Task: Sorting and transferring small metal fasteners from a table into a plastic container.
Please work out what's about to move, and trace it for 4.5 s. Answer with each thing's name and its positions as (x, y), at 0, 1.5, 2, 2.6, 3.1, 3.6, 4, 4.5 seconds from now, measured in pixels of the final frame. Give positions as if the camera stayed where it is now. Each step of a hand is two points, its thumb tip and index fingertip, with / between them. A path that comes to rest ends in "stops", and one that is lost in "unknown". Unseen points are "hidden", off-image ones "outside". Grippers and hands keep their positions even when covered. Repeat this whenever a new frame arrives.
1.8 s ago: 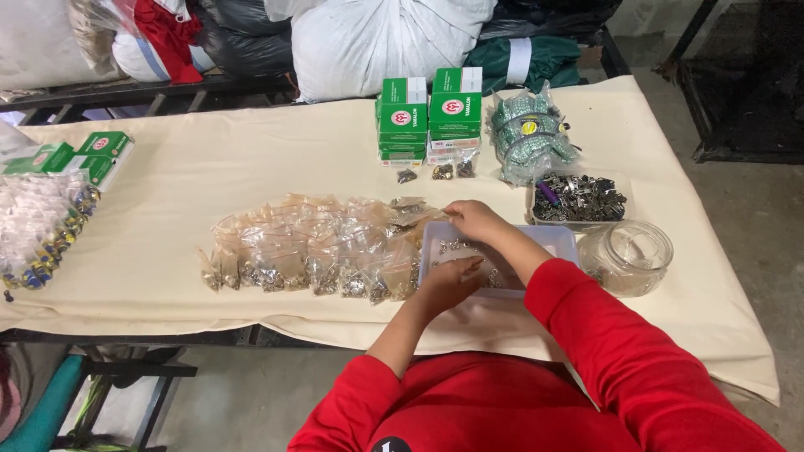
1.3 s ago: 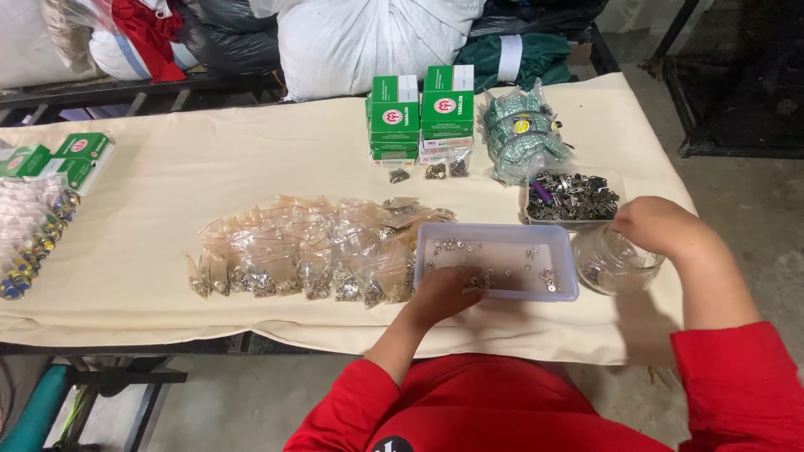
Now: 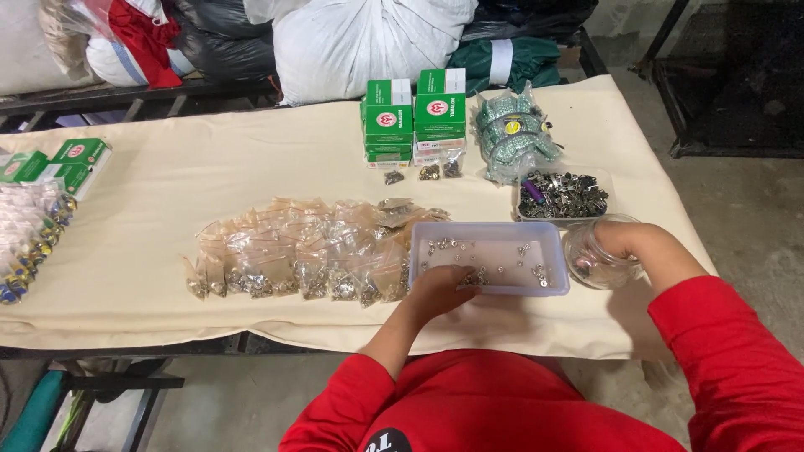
small clear plastic bag: hidden (465, 209) (470, 233) (462, 224) (463, 251) (456, 260) (433, 233) (437, 241)
left hand: (476, 290)/(472, 269) (451, 220)/(457, 218) (474, 247)/(467, 205) (463, 233)/(462, 227) (469, 250)/(479, 234) (468, 280)/(475, 256) (445, 245)/(435, 218) (453, 251)/(436, 227)
right hand: (586, 260)/(586, 255) (501, 213)/(497, 212) (487, 238)/(500, 239) (490, 224)/(477, 212) (474, 246)/(469, 246) (476, 270)/(460, 271) (508, 257)/(518, 257) (480, 266)/(487, 274)

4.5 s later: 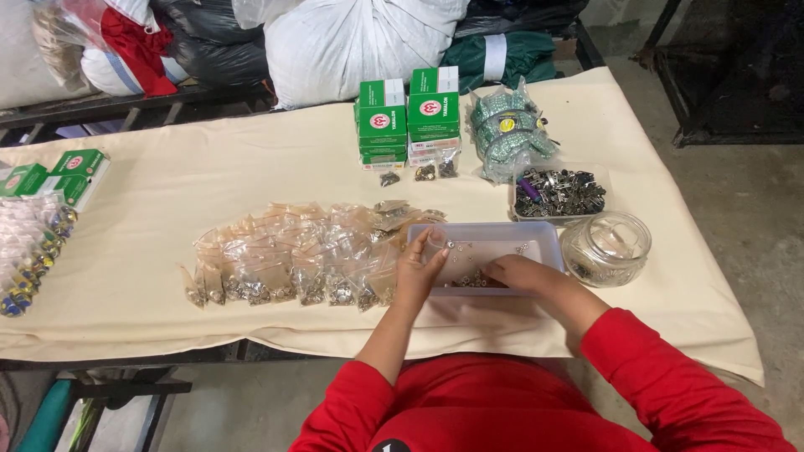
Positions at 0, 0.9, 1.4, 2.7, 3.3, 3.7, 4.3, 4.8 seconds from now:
handful of small metal fasteners: hidden hidden hidden (464, 275) (483, 249) (489, 255) (476, 218) (466, 222)
right hand: (478, 267)/(486, 274) (452, 266)/(447, 269) (430, 279)/(431, 279) (462, 285)/(466, 281) (484, 232)/(479, 236) (481, 246)/(476, 240) (476, 224)/(463, 213) (467, 228)/(456, 217)

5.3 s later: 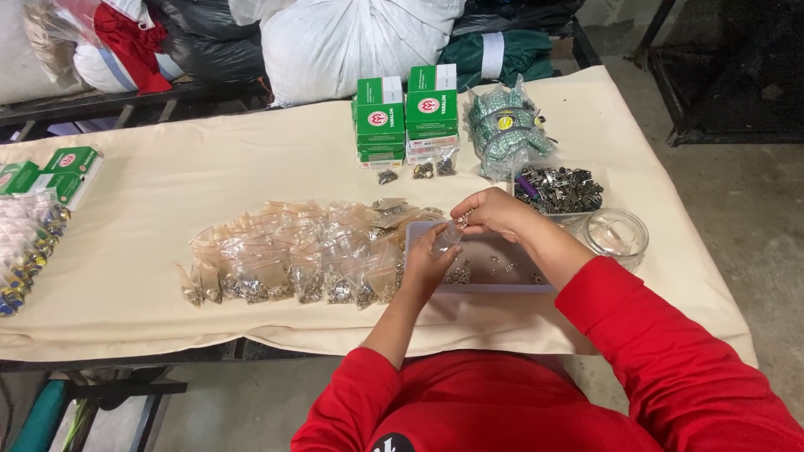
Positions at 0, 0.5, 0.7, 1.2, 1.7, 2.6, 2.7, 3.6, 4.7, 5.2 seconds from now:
right hand: (466, 223)/(454, 214) (470, 218)/(457, 208) (468, 221)/(450, 214) (465, 224)/(451, 214) (472, 221)/(458, 207) (464, 212)/(455, 202) (470, 217)/(456, 205) (465, 226)/(449, 219) (463, 212)/(453, 203) (450, 189)/(420, 196)

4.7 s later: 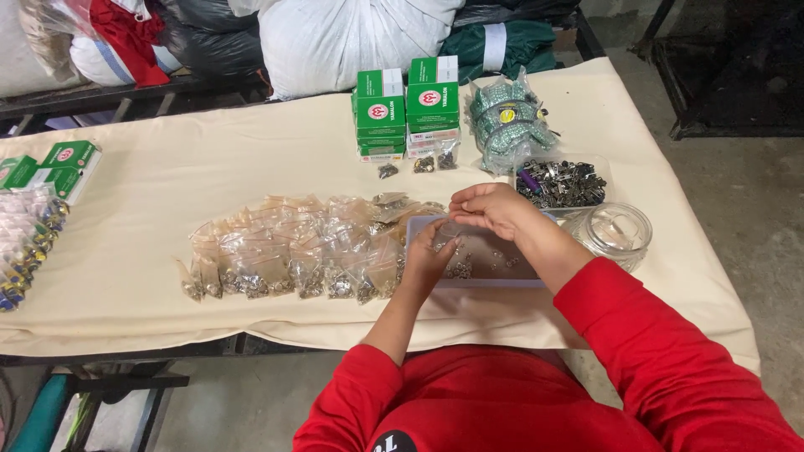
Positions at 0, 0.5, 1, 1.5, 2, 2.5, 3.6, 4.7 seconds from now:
right hand: (464, 208)/(453, 198) (451, 184)/(420, 191) (471, 227)/(467, 230) (457, 280)/(460, 273) (504, 275)/(514, 270) (483, 276)/(487, 269) (464, 223)/(458, 213) (461, 221)/(454, 212)

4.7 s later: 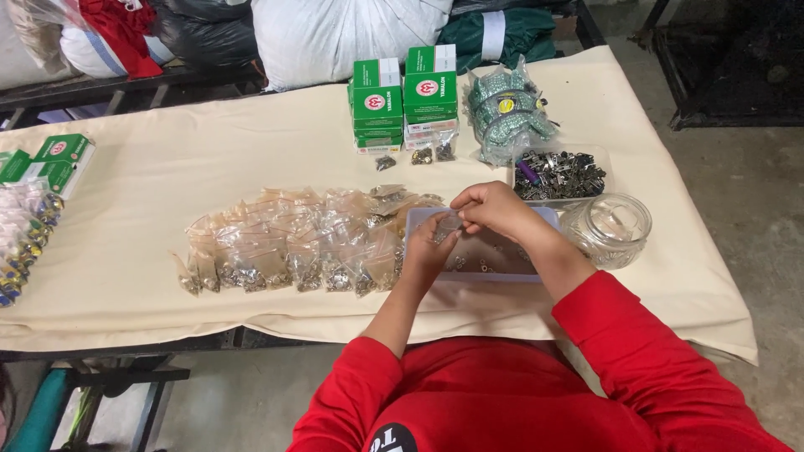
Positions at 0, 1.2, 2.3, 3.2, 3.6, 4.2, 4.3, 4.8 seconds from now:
pinch of small metal fasteners: hidden (502, 253) hidden (452, 215) (459, 212) stops
right hand: (460, 214)/(453, 205) (505, 271)/(514, 262) (485, 263)/(487, 257) (456, 215)/(449, 207) (457, 212)/(454, 202) (461, 206)/(457, 193) stops

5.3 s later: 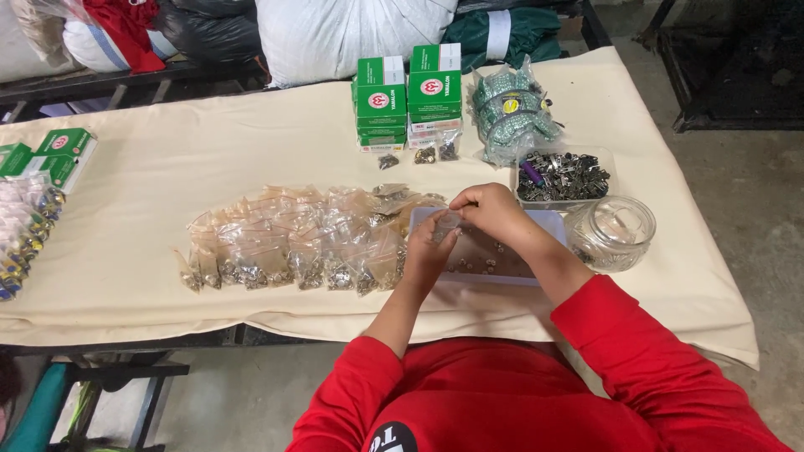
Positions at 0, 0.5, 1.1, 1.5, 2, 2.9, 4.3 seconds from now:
small clear plastic bag: (445, 225) (440, 224) (439, 223) (442, 224) (442, 224) (450, 227) (451, 185)
left hand: (457, 233)/(447, 212) (451, 228)/(440, 209) (452, 228)/(441, 209) (454, 228)/(442, 209) (455, 229)/(443, 209) (462, 233)/(450, 214) (471, 281)/(474, 258)
right hand: (463, 211)/(452, 208) (494, 249)/(491, 242) (506, 270)/(506, 265) (487, 275)/(491, 268) (485, 269)/(484, 259) (465, 211)/(455, 212) (456, 186)/(450, 184)

